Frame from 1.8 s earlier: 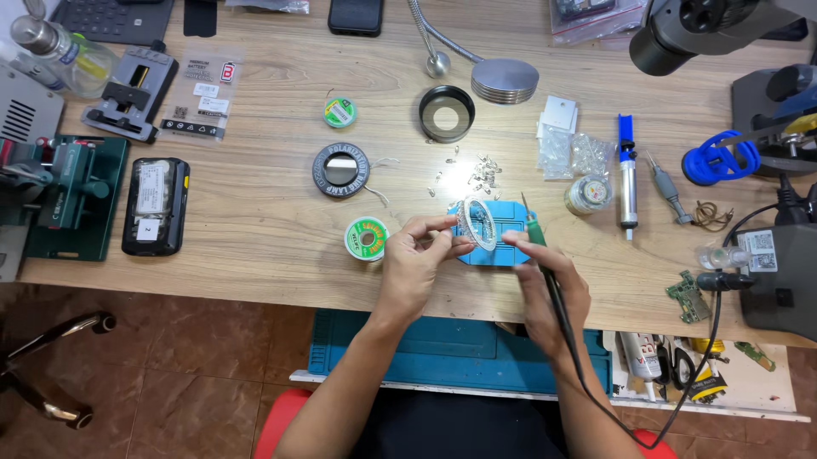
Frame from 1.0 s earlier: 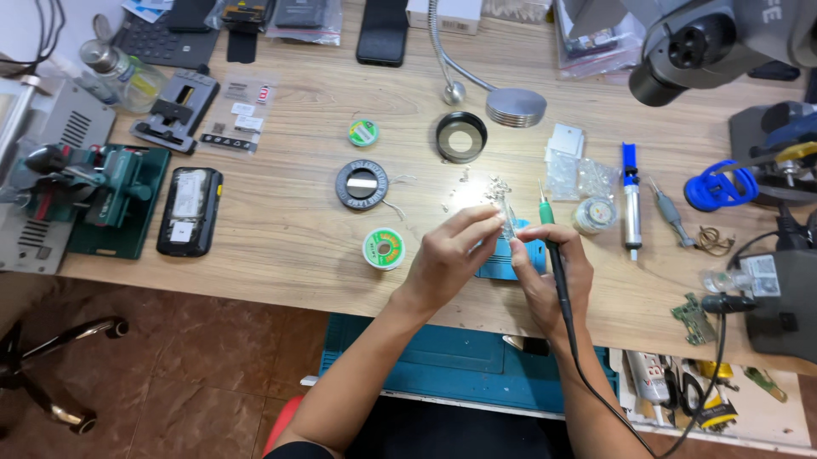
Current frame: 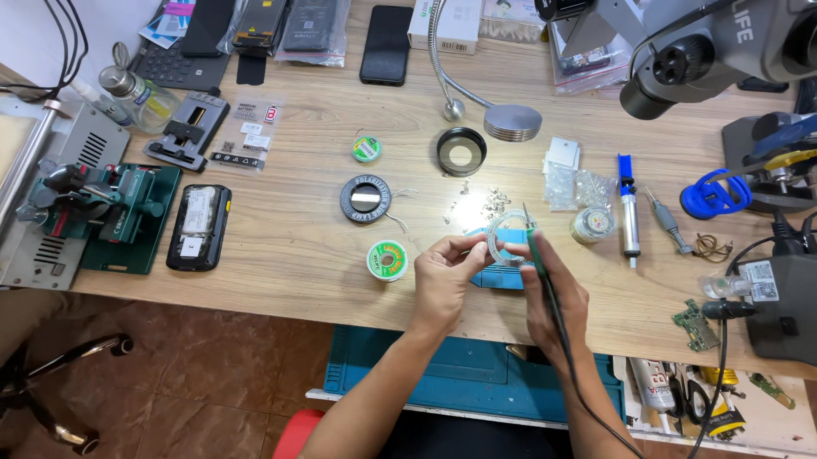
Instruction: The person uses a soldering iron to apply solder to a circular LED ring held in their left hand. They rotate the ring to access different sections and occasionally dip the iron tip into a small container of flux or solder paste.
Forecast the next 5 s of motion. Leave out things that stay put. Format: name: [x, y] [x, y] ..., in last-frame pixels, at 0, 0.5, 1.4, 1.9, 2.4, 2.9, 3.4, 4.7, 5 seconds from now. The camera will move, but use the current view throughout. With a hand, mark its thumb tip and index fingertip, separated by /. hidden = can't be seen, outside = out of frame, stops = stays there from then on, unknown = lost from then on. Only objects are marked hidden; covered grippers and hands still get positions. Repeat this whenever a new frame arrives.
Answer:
green and black soldering iron: [540, 265] [542, 284] [541, 287] [540, 286] [538, 285] [537, 284] [540, 284] [542, 251] [542, 248]
right hand: [529, 269]/[533, 236] [529, 278]/[536, 270] [525, 284]/[534, 278] [525, 283]/[534, 277] [526, 281]/[534, 274] [522, 284]/[531, 276] [524, 282]/[532, 277] [492, 275]/[522, 237] [487, 274]/[518, 234]

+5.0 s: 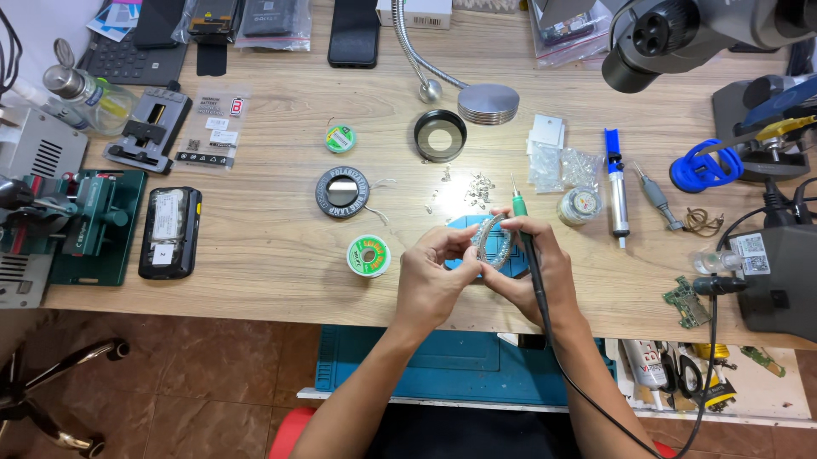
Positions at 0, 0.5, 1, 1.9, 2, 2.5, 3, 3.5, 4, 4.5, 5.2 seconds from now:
white circular LED ring: [493, 241] [492, 238] [480, 234] [480, 234] [480, 234] [480, 236] [495, 192] [490, 193] [489, 194] [489, 196] [504, 212]
green and black soldering iron: [526, 236] [531, 270] [525, 283] [527, 279] [527, 280] [525, 277] [534, 239] [531, 239] [529, 239] [527, 240] [534, 215]
left hand: [474, 249]/[474, 225] [466, 247]/[463, 214] [463, 252]/[454, 212] [465, 250]/[459, 212] [464, 249]/[458, 212] [468, 250]/[462, 219] [474, 207]/[469, 179] [471, 211]/[466, 182] [470, 211]/[466, 181] [470, 214]/[463, 182] [482, 227]/[485, 192]
right hand: [471, 266]/[501, 223] [526, 268]/[522, 244] [524, 276]/[523, 268] [516, 271]/[515, 262] [516, 271]/[515, 261] [509, 270]/[510, 260] [513, 232]/[518, 217] [512, 230]/[516, 215] [510, 230]/[513, 216] [510, 234]/[514, 219] [486, 228]/[511, 196]

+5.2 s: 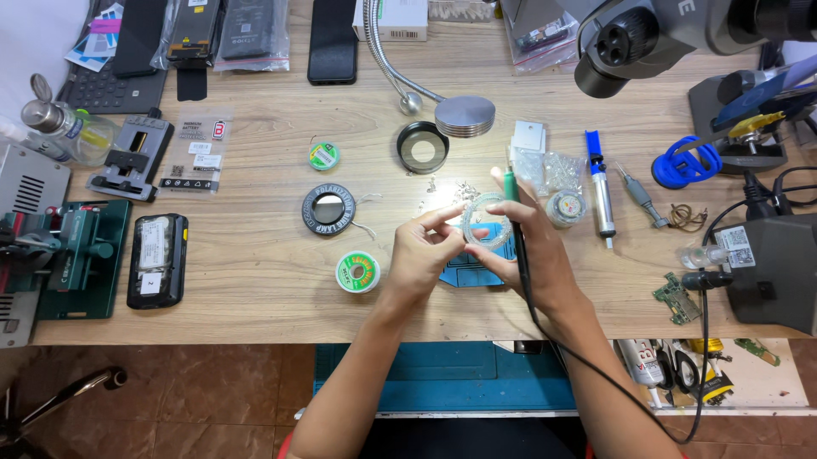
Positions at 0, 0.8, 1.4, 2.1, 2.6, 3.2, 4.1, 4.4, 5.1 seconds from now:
white circular LED ring: [488, 221] [480, 229] [490, 224] [486, 224] [473, 223] [476, 224] [468, 229] [466, 225] [471, 230]
green and black soldering iron: [516, 223] [513, 222] [530, 218] [522, 220] [508, 271] [509, 271] [521, 240] [512, 222] [512, 235]
left hand: [468, 236]/[469, 201] [460, 236]/[455, 206] [472, 238]/[472, 220] [467, 231]/[467, 222] [448, 229]/[444, 221] [452, 230]/[447, 221] [454, 235]/[451, 231] [450, 225]/[447, 225] [460, 236]/[472, 224]
right hand: [470, 238]/[492, 206] [466, 246]/[493, 212] [477, 242]/[513, 210] [469, 248]/[501, 214] [491, 269]/[497, 251] [495, 265]/[497, 257] [480, 252]/[498, 218] [465, 244]/[485, 208] [470, 241]/[488, 227]

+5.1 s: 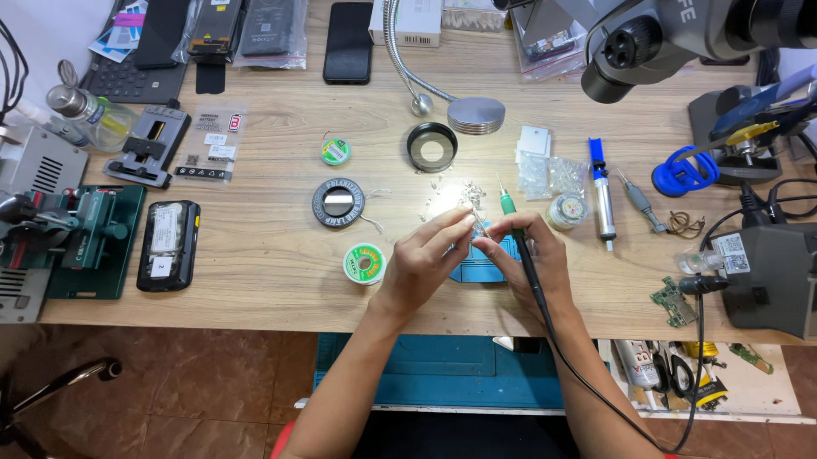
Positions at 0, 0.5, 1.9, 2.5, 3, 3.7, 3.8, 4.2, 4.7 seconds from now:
white circular LED ring: [477, 227] [478, 238] [405, 219] [407, 225] [404, 237] [468, 238] [469, 240] [478, 237] [480, 239]
green and black soldering iron: [517, 233] [519, 251] [481, 228] [555, 266] outside outside outside outside outside
left hand: [467, 233]/[479, 220] [468, 247]/[471, 234] [395, 243]/[375, 213] [399, 251]/[381, 222] [401, 262]/[385, 236] [465, 253]/[457, 224] [465, 253]/[458, 225] [469, 247]/[471, 222] [464, 251]/[455, 221]
right hand: [476, 238]/[494, 224] [478, 256]/[493, 249] [456, 240]/[455, 221] [535, 257]/[538, 228] outside outside outside outside [475, 274]/[497, 208]

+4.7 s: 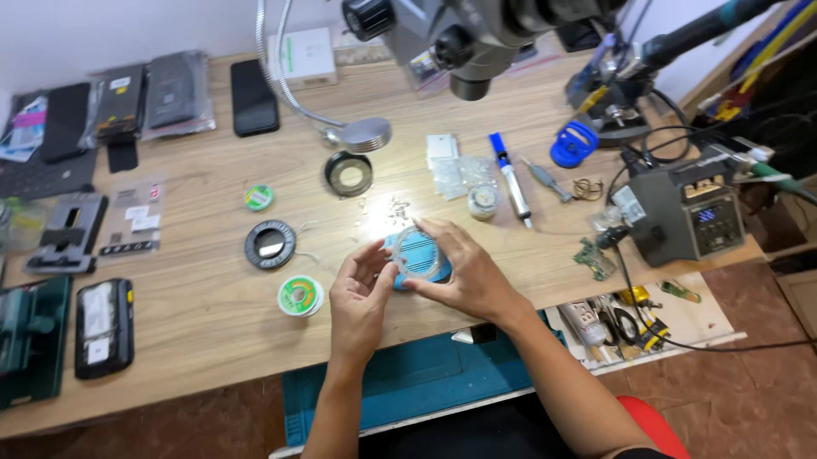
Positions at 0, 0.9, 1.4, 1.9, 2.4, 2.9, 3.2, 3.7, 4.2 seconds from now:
left hand: [394, 268]/[381, 241] [367, 211]/[371, 207] [368, 246]/[373, 234] [370, 238]/[375, 215] [377, 264]/[373, 230] [408, 275]/[390, 228] [401, 264]/[385, 231] [398, 257]/[384, 239] [394, 258]/[397, 247]
right hand: [409, 286]/[413, 220] [377, 196]/[380, 195] [392, 208]/[389, 213] [422, 226]/[415, 215] [416, 286]/[430, 209] [411, 285]/[423, 216] [409, 288]/[412, 222] [430, 236]/[444, 241] [405, 264]/[407, 266]

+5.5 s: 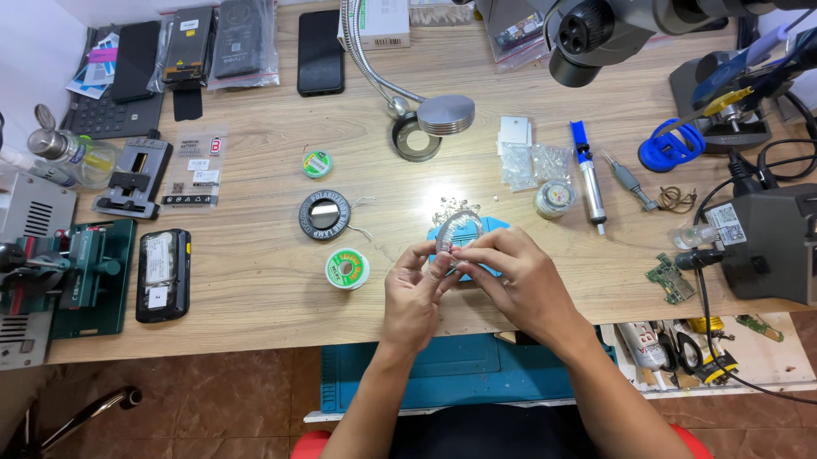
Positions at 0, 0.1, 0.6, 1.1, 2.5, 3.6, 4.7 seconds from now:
white circular LED ring: [460, 237] [460, 237] [458, 240] [444, 238] [432, 240] [431, 268] [439, 257]
left hand: [444, 253]/[447, 245] [444, 252]/[448, 248] [432, 256]/[440, 253] [411, 253]/[425, 250] [409, 261]/[420, 252] [445, 258]/[440, 240] [450, 254]/[406, 213]
right hand: [462, 260]/[456, 258] [457, 263]/[456, 249] [453, 264]/[451, 263] [497, 225]/[493, 224] [468, 233]/[461, 228] [460, 259]/[454, 251] [458, 270]/[463, 250]

